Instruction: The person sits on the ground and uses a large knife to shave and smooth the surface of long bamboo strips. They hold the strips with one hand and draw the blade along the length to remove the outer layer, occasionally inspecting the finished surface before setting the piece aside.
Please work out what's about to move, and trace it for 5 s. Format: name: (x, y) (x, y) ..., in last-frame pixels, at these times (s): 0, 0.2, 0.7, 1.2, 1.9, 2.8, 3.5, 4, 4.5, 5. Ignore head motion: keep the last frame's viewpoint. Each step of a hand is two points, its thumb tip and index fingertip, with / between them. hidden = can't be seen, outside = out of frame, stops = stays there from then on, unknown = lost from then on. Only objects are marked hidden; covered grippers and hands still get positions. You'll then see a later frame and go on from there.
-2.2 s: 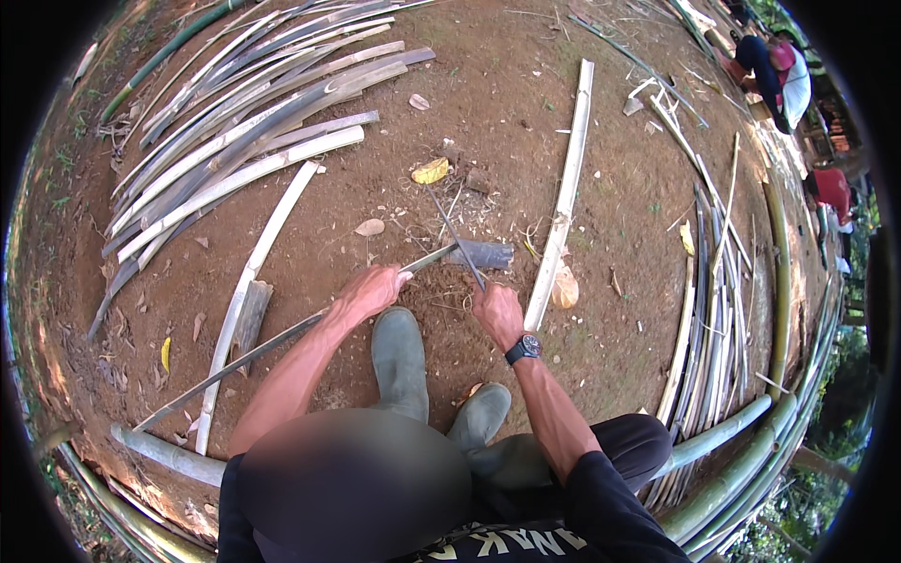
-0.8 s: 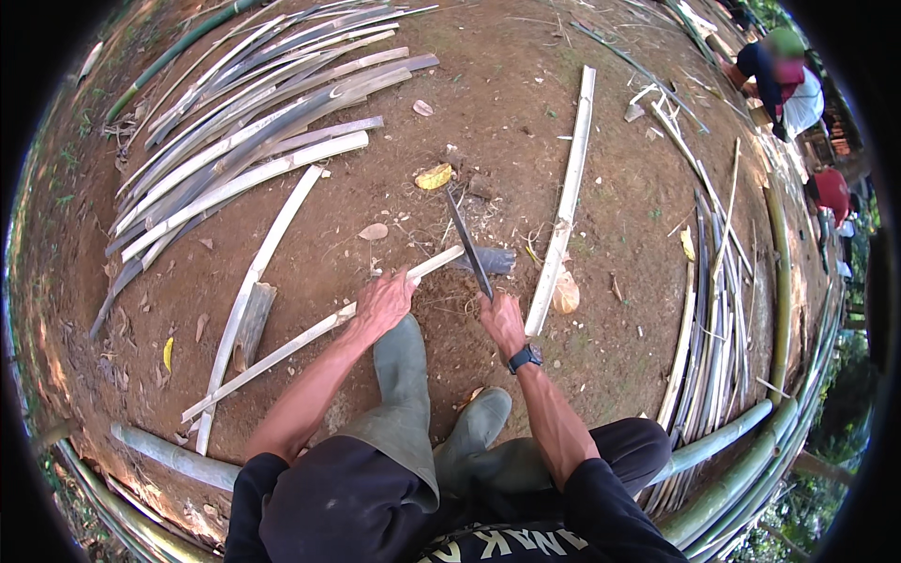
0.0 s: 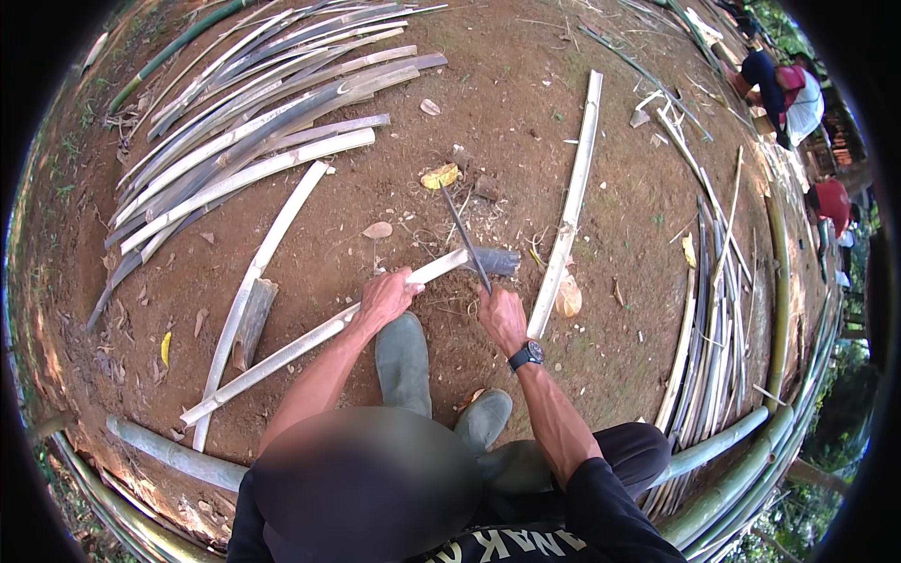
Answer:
large knife: (473, 255) (474, 249) (471, 257) (472, 261) (472, 234) (476, 256) (469, 261) (479, 236) (485, 238) (482, 252)

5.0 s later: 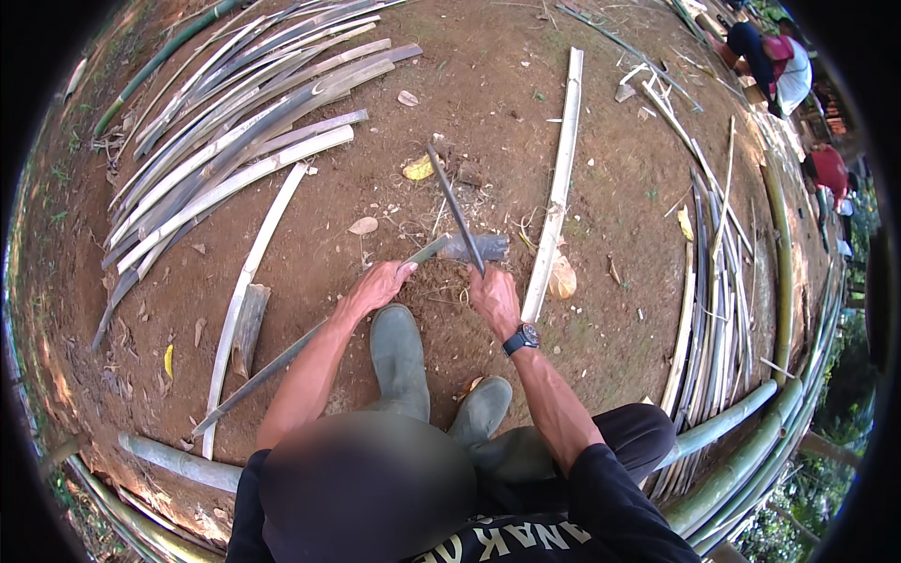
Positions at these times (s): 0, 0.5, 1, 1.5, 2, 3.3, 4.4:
large knife: (467, 238) (463, 250) (461, 255) (459, 244) (466, 235) (467, 246) (467, 237)

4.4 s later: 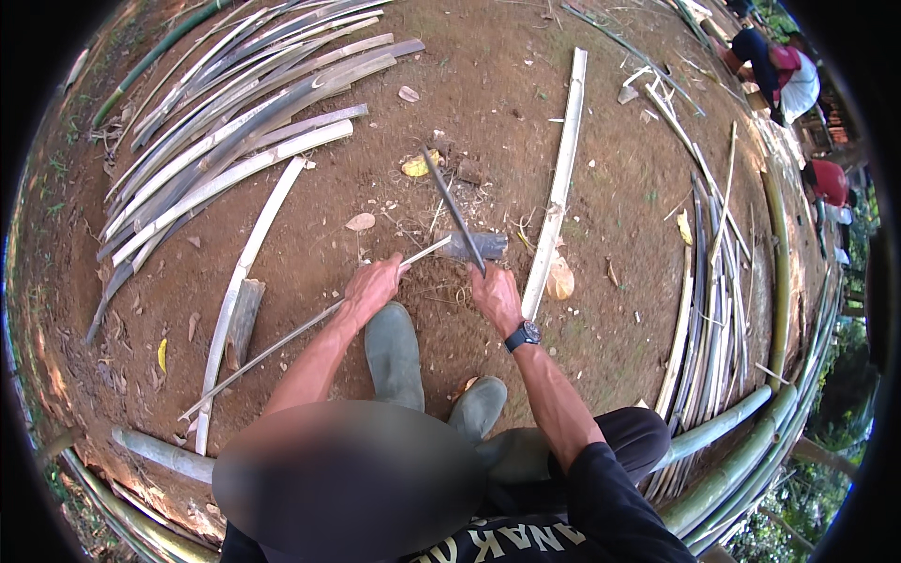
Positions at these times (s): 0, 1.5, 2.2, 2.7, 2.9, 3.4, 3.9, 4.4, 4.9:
large knife: (466, 236) (463, 250) (466, 260) (477, 256) stops
green-backed split bamboo strip: (320, 317) (319, 314) (297, 314) (314, 324) (317, 321) (337, 324) (352, 313) (334, 335) (324, 337)
left hand: (405, 267)/(393, 268) (402, 264)/(391, 266) (401, 244)/(387, 266) (397, 253)/(392, 305) (409, 267)/(405, 302) (419, 282)/(407, 299) (419, 287)/(414, 265) (358, 319)/(357, 295) (320, 331)/(313, 342)
right hand: (473, 266)/(482, 279) (472, 278)/(483, 292) (475, 287)/(484, 304) (452, 249)/(446, 228) (462, 252)/(452, 240) (481, 244)/(470, 245) (475, 247)/(472, 234) (502, 248)/(491, 237) (518, 247)/(503, 242)

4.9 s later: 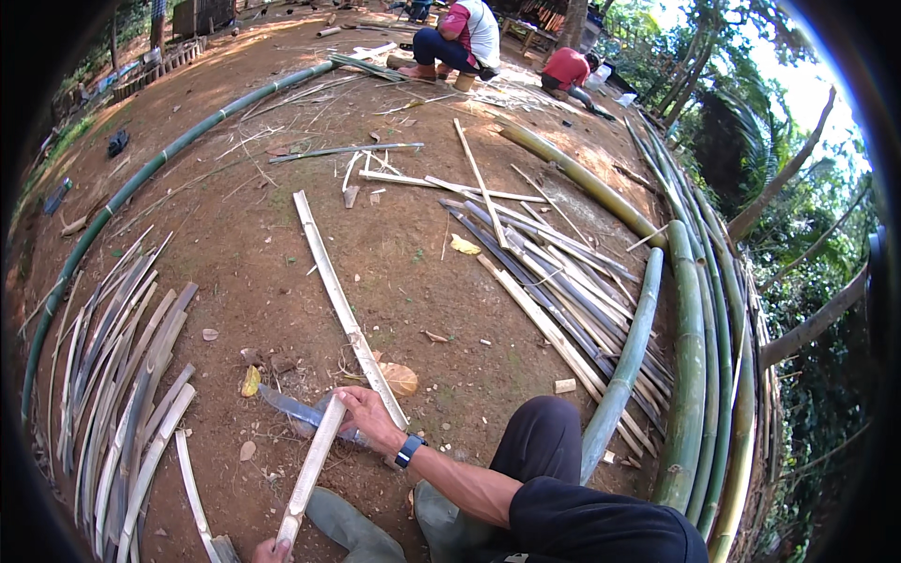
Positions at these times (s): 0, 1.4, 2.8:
green-backed split bamboo strip: (284, 542) (263, 507) (185, 552)
left hand: (286, 541)/(289, 552) (255, 507)/(252, 513) unknown
right hand: (341, 392)/(333, 396) (368, 370)/(356, 369) (332, 423)/(319, 431)

